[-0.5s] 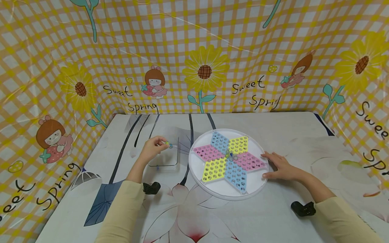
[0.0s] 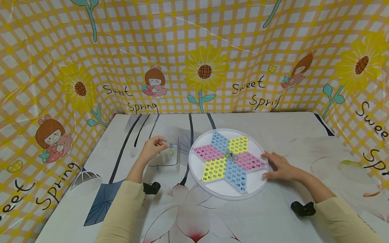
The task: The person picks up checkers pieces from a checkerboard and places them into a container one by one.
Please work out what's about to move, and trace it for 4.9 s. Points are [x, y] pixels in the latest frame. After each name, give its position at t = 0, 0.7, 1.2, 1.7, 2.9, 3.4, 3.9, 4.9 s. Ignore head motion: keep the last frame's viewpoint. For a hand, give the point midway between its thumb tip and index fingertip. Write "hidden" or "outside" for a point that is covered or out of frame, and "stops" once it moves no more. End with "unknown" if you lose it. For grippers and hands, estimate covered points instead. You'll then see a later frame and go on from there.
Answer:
left hand: [179, 143] [191, 143] [206, 145] [222, 149] [237, 157] [236, 159] [237, 160] [234, 157]

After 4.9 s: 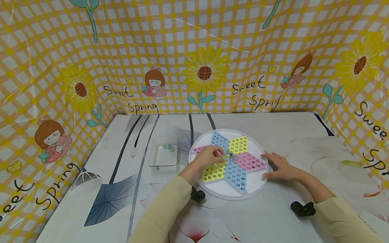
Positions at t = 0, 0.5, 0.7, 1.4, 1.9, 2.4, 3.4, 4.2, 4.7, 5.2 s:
yellow-green glass marble: [224, 157] [220, 153] [218, 151] [212, 148] [205, 144] [196, 142] [178, 142] [170, 144] [168, 144] [175, 153]
left hand: [234, 158] [229, 154] [228, 152] [223, 148] [216, 145] [207, 143] [190, 141] [182, 144] stops

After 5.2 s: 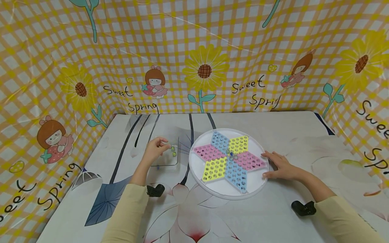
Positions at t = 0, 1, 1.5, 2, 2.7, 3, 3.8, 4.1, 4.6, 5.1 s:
clear glass marble: [231, 159] [231, 159] [231, 159] [231, 159] hidden hidden [232, 158] [232, 158] [230, 158] [224, 155]
left hand: [180, 143] [207, 142] [221, 146] [233, 150] [241, 157] [242, 158] [242, 160] [242, 160] [240, 158] [235, 155]

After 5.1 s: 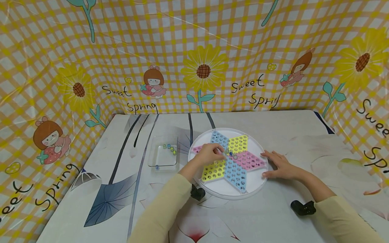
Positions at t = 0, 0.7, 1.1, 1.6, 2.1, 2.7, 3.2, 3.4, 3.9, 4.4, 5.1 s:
clear glass marble: [224, 155] [212, 147] [204, 144] [193, 141] [181, 138] [173, 137] [167, 141] [166, 142] hidden hidden hidden
left hand: [234, 155] [222, 147] [215, 145] [204, 142] [193, 138] [184, 137] [179, 140] [178, 141] [177, 142] [178, 140] [199, 137]

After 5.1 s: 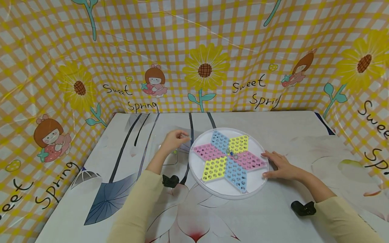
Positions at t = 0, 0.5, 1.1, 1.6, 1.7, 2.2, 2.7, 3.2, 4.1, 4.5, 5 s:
pale green glass marble: [228, 151] [228, 151] [228, 151] [228, 151] [228, 151] [228, 151] [228, 151] [228, 151] [225, 149] [223, 147] [219, 143]
left hand: [200, 137] [218, 141] [234, 149] [239, 150] [239, 151] [239, 151] [238, 151] [238, 151] [235, 149] [232, 147] [229, 144]

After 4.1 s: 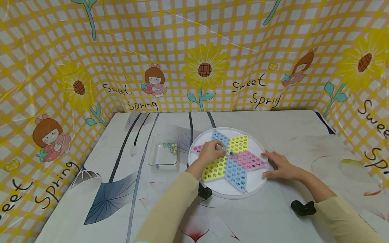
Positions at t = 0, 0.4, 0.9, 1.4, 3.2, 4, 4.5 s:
pale green glass marble: [225, 148] [222, 147] [219, 143] [215, 139] [183, 132] [173, 135] [170, 139]
left hand: [235, 148] [232, 146] [229, 143] [225, 139] [194, 131] [184, 135] [181, 139]

